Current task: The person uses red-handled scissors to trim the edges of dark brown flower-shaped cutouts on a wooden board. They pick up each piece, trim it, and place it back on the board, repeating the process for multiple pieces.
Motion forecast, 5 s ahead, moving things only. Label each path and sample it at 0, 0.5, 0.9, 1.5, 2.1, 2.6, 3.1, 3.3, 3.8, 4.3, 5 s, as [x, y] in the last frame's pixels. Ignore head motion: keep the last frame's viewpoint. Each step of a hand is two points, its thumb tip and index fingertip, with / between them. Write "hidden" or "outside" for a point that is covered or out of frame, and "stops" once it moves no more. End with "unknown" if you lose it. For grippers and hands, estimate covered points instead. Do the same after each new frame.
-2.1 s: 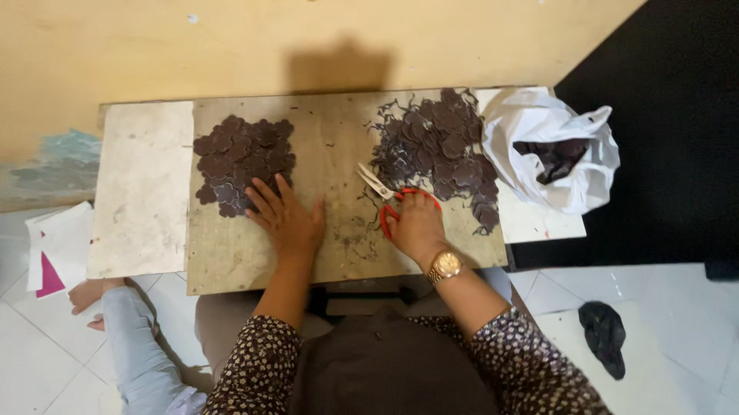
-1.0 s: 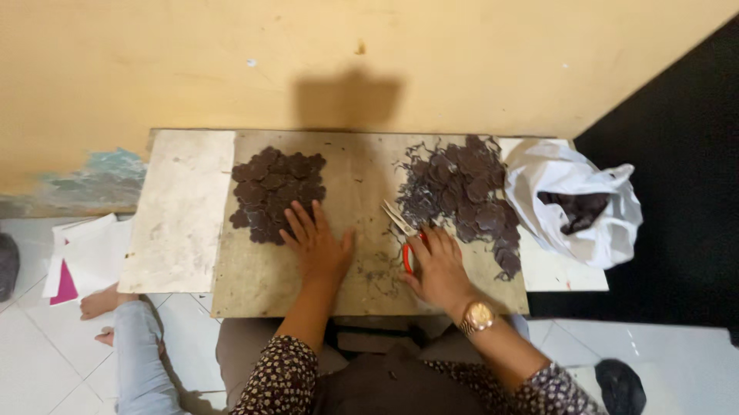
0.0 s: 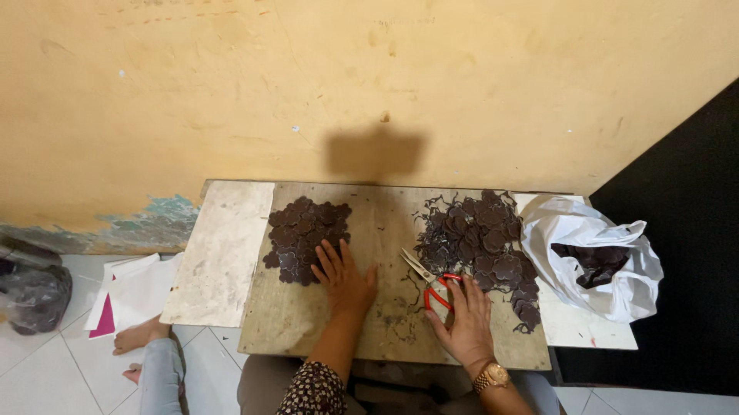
red-handled scissors: [431, 279] [431, 279] [431, 279] [431, 279] [431, 279] [431, 279] [431, 279] [435, 273] [467, 274] [488, 259] [503, 241]
left hand: [374, 266]/[340, 243] [370, 257]/[333, 236] [370, 259]/[336, 238] [356, 256]/[324, 233] [342, 242]/[304, 221] [404, 299]/[377, 248] [422, 290]/[389, 240] [425, 279]/[391, 233] [423, 275]/[396, 240] [431, 279]/[407, 241] [466, 234]/[455, 221]
right hand: [429, 313]/[454, 280] [425, 308]/[452, 277] [422, 307]/[446, 276] [417, 309]/[441, 279] [422, 300]/[446, 270] [418, 301]/[446, 273] [440, 293]/[447, 272] [444, 295]/[453, 276] [470, 304]/[478, 301] [479, 282]/[485, 279] [492, 262]/[496, 256]

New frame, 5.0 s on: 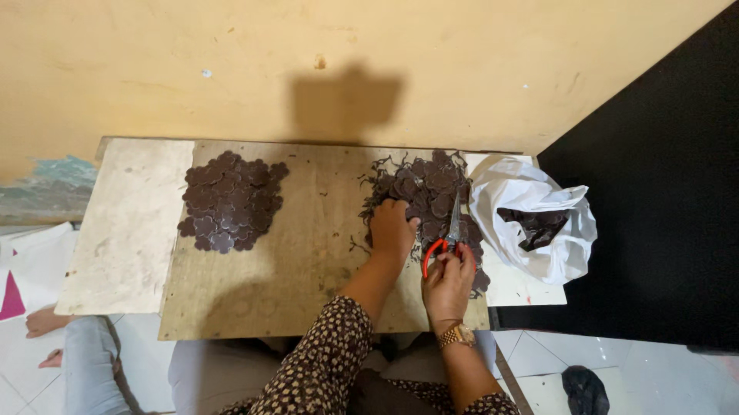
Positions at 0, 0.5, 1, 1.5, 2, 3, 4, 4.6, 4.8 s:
red-handled scissors: [451, 239] [444, 254] [432, 281] [402, 283] [355, 322] [351, 354] [367, 359] [363, 370] [360, 366]
dark brown flower-shaped cutout: [412, 212] [374, 237] [375, 243] [349, 270] [301, 298] [324, 298] [339, 309] [338, 312] [329, 315]
left hand: [412, 228]/[400, 214] [385, 232]/[379, 228] [362, 252]/[365, 242] [322, 276]/[323, 263] [295, 311]/[289, 295] [318, 312]/[298, 310] [332, 328]/[313, 344] [327, 327]/[306, 336] [322, 330]/[302, 336]
right hand: [439, 262]/[444, 256] [432, 279]/[435, 273] [412, 293]/[431, 291] [376, 301]/[366, 290] [338, 376]/[329, 322] outside/[318, 329] outside/[326, 333] outside/[330, 363] outside/[329, 363]

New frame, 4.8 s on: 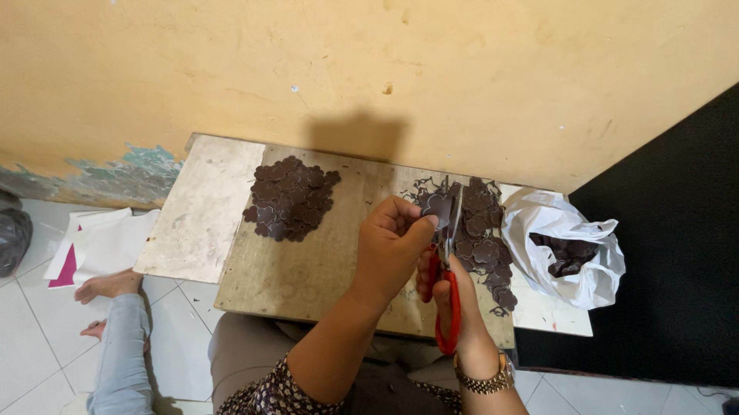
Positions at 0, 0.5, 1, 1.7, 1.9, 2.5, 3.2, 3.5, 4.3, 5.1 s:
dark brown flower-shaped cutout: [439, 209] [439, 212] [436, 212] [436, 216] [439, 220] [435, 222] [448, 225] [448, 224] [446, 230] [432, 222]
left hand: [433, 219]/[420, 221] [433, 223]/[422, 228] [433, 223]/[421, 227] [431, 223]/[421, 222] [436, 227]/[426, 225] [434, 229]/[430, 235] [446, 233]/[445, 234] [442, 230]/[447, 236] [445, 237]/[447, 252] [430, 227]/[439, 230]

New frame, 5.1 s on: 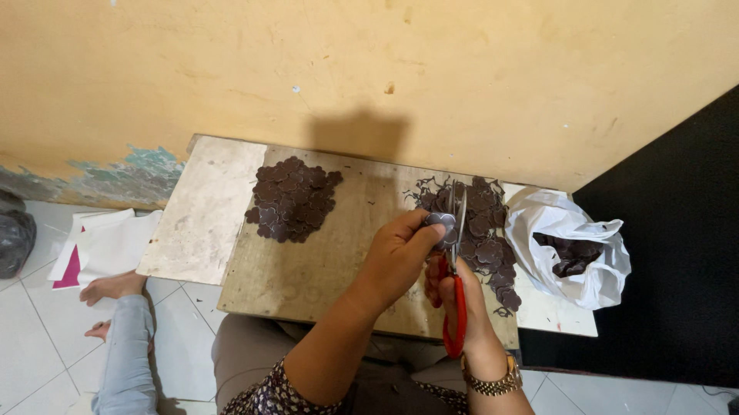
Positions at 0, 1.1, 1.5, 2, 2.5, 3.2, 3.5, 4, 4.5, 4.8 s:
red-handled scissors: [453, 264] [453, 267] [447, 266] [439, 259] [444, 264] [439, 263] [436, 263] [441, 266] stops
dark brown flower-shaped cutout: [440, 226] [434, 219] [427, 218] [419, 206] [433, 220] [425, 218] [422, 211] [429, 215] [430, 215] [428, 209]
left hand: [438, 231]/[447, 234] [437, 225]/[442, 224] [434, 225]/[435, 223] [427, 215]/[425, 210] [438, 226]/[433, 227] [431, 225]/[431, 220] [427, 219]/[426, 212] [434, 227]/[429, 210] [434, 226]/[429, 207] [429, 222]/[415, 191]
right hand: [452, 280]/[429, 274] [442, 276]/[431, 278] [436, 274]/[425, 280] [428, 266]/[419, 275] [445, 275]/[424, 279] [436, 275]/[419, 283] [435, 274]/[418, 282] [440, 281]/[418, 279] [438, 278]/[426, 285] [437, 276]/[423, 283]

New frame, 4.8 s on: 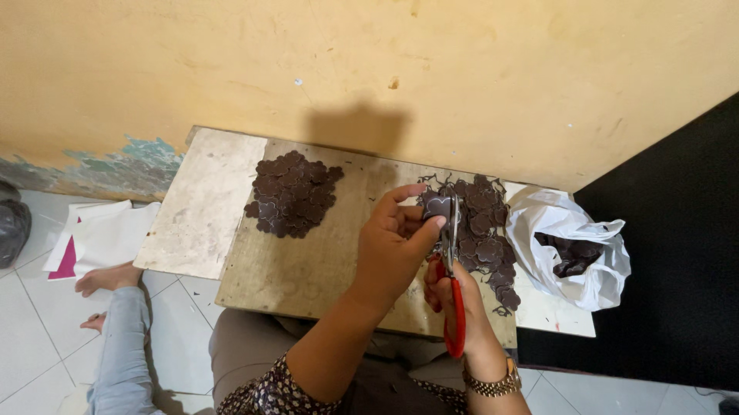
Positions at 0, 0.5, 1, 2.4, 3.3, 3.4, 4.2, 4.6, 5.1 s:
red-handled scissors: [451, 266] [460, 264] [457, 267] [458, 269] [466, 270] [465, 271] [466, 269] stops
dark brown flower-shaped cutout: [438, 210] [450, 212] [447, 215] [452, 225] [462, 232] [458, 232] [460, 232] [459, 230] [454, 229]
left hand: [438, 224]/[425, 192] [449, 229]/[435, 197] [445, 224]/[427, 197] [452, 236]/[448, 219] [456, 242]/[453, 245] [453, 242]/[455, 243] [457, 240]/[455, 243] [458, 239]/[452, 247] [453, 236]/[451, 238]
right hand: [446, 279]/[430, 285] [457, 281]/[431, 274] [457, 282]/[434, 280] [455, 287]/[429, 255] [467, 292]/[434, 267] [466, 292]/[431, 271] [467, 286]/[438, 269] [467, 278]/[440, 271] [460, 276]/[438, 269]

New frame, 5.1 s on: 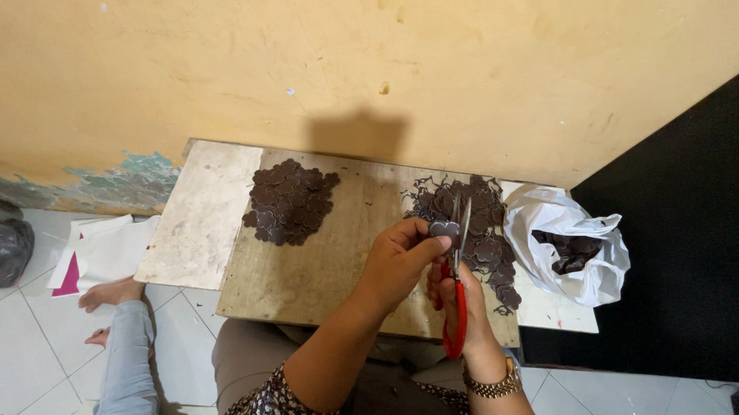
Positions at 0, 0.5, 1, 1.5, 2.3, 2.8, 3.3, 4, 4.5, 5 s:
red-handled scissors: [455, 267] [450, 268] [445, 264] [443, 266] [444, 264] [451, 265] [448, 266] [441, 268] stops
dark brown flower-shaped cutout: [443, 232] [432, 227] [421, 219] [423, 215] [423, 218] [432, 216] [432, 220] [421, 215] stops
left hand: [442, 240]/[441, 241] [434, 231]/[434, 232] [428, 223]/[428, 220] [430, 226]/[426, 218] [429, 223]/[433, 224] [438, 229]/[440, 228] [436, 233]/[434, 239] [424, 227]/[424, 234] [425, 231]/[421, 242] [425, 225]/[422, 233]
right hand: [450, 279]/[431, 272] [438, 275]/[424, 275] [437, 271]/[425, 279] [432, 271]/[425, 283] [433, 268]/[424, 278] [443, 267]/[430, 277] [441, 276]/[427, 278] [432, 276]/[420, 281] stops

